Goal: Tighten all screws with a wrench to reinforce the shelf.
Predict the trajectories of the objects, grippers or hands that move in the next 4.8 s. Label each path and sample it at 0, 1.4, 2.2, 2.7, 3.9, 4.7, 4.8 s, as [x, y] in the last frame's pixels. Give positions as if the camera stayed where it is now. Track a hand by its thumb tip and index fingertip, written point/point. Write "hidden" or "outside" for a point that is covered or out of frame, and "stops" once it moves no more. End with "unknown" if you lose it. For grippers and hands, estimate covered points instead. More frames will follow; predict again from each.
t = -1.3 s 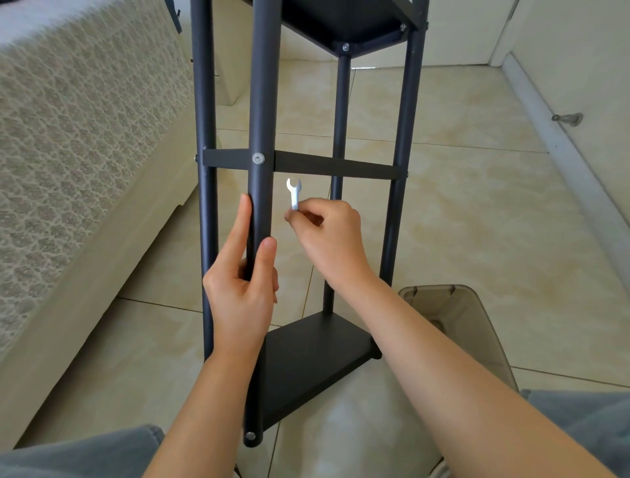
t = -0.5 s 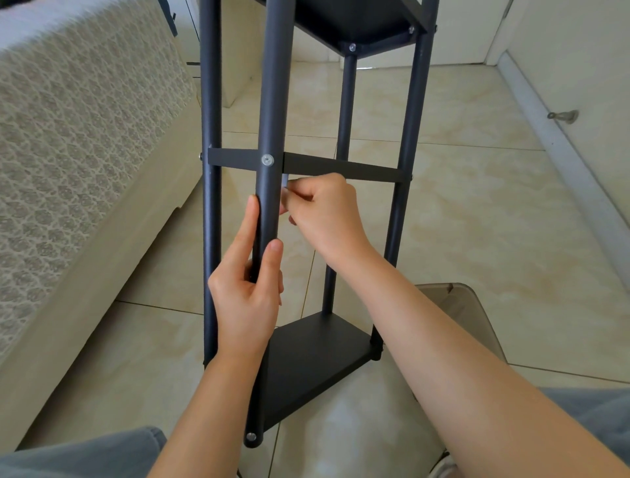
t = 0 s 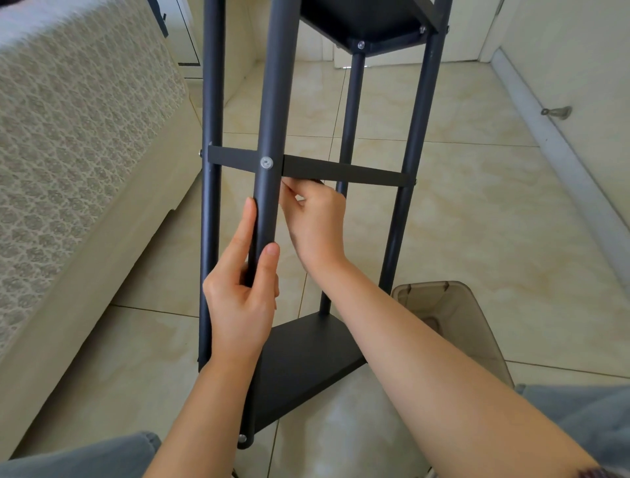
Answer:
small silver wrench: hidden hidden [297, 192] [410, 279] [416, 361] stops
black three-tier shelf: [310, 169] [306, 166] [308, 166] [329, 172] [312, 179] [309, 195] [303, 194]
left hand: [268, 243]/[241, 198] [266, 239]/[241, 194] [266, 237]/[239, 196] [302, 247]/[276, 198] [274, 283]/[250, 243] [200, 224]/[211, 237] [174, 172]/[186, 195]
right hand: [281, 179]/[278, 199] [275, 188]/[273, 205] [291, 204]/[286, 213] [411, 294]/[409, 309] [433, 153]/[445, 153] [433, 146]/[445, 125] [430, 145]/[441, 122]

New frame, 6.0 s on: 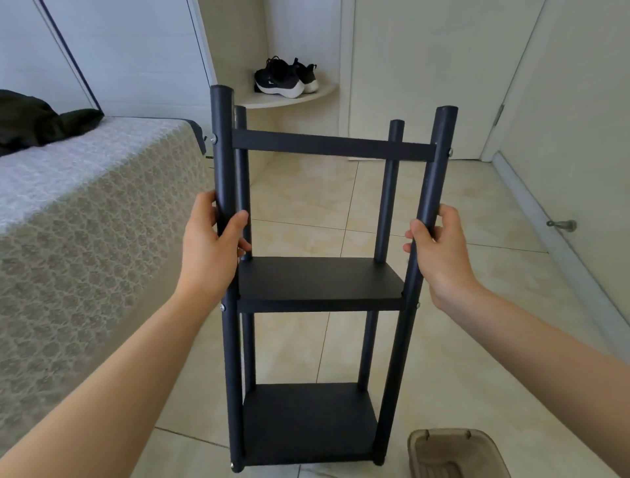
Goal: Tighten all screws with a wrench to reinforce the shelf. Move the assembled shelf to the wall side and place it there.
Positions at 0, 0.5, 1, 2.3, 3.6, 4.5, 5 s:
black three-tier shelf: [317, 282] [296, 158] outside outside outside outside outside
left hand: [237, 209]/[233, 198] [203, 101]/[192, 80] outside outside outside outside/[616, 0] [579, 65]/[574, 80]
right hand: [417, 217]/[426, 203] [392, 113]/[406, 92] outside outside outside outside outside

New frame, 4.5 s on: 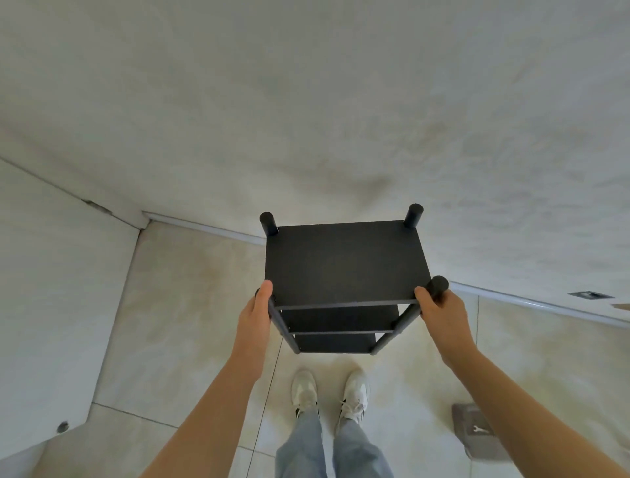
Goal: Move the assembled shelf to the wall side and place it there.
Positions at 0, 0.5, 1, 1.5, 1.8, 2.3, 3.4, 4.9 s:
black three-tier shelf: [342, 299] [344, 291] [346, 280] [347, 285] [347, 294] [345, 293] [349, 247] [344, 248]
left hand: [268, 284]/[274, 298] [279, 301]/[284, 302] [281, 301]/[286, 299] [282, 308]/[288, 306] [284, 304]/[291, 289] [305, 273]/[291, 261] [312, 225]/[300, 215] [300, 229]/[287, 218]
right hand: [420, 290]/[426, 308] [404, 306]/[403, 312] [399, 314]/[396, 319] [399, 321]/[397, 325] [393, 320]/[406, 300] [384, 288]/[403, 281] [386, 247]/[403, 244] [387, 248]/[398, 242]

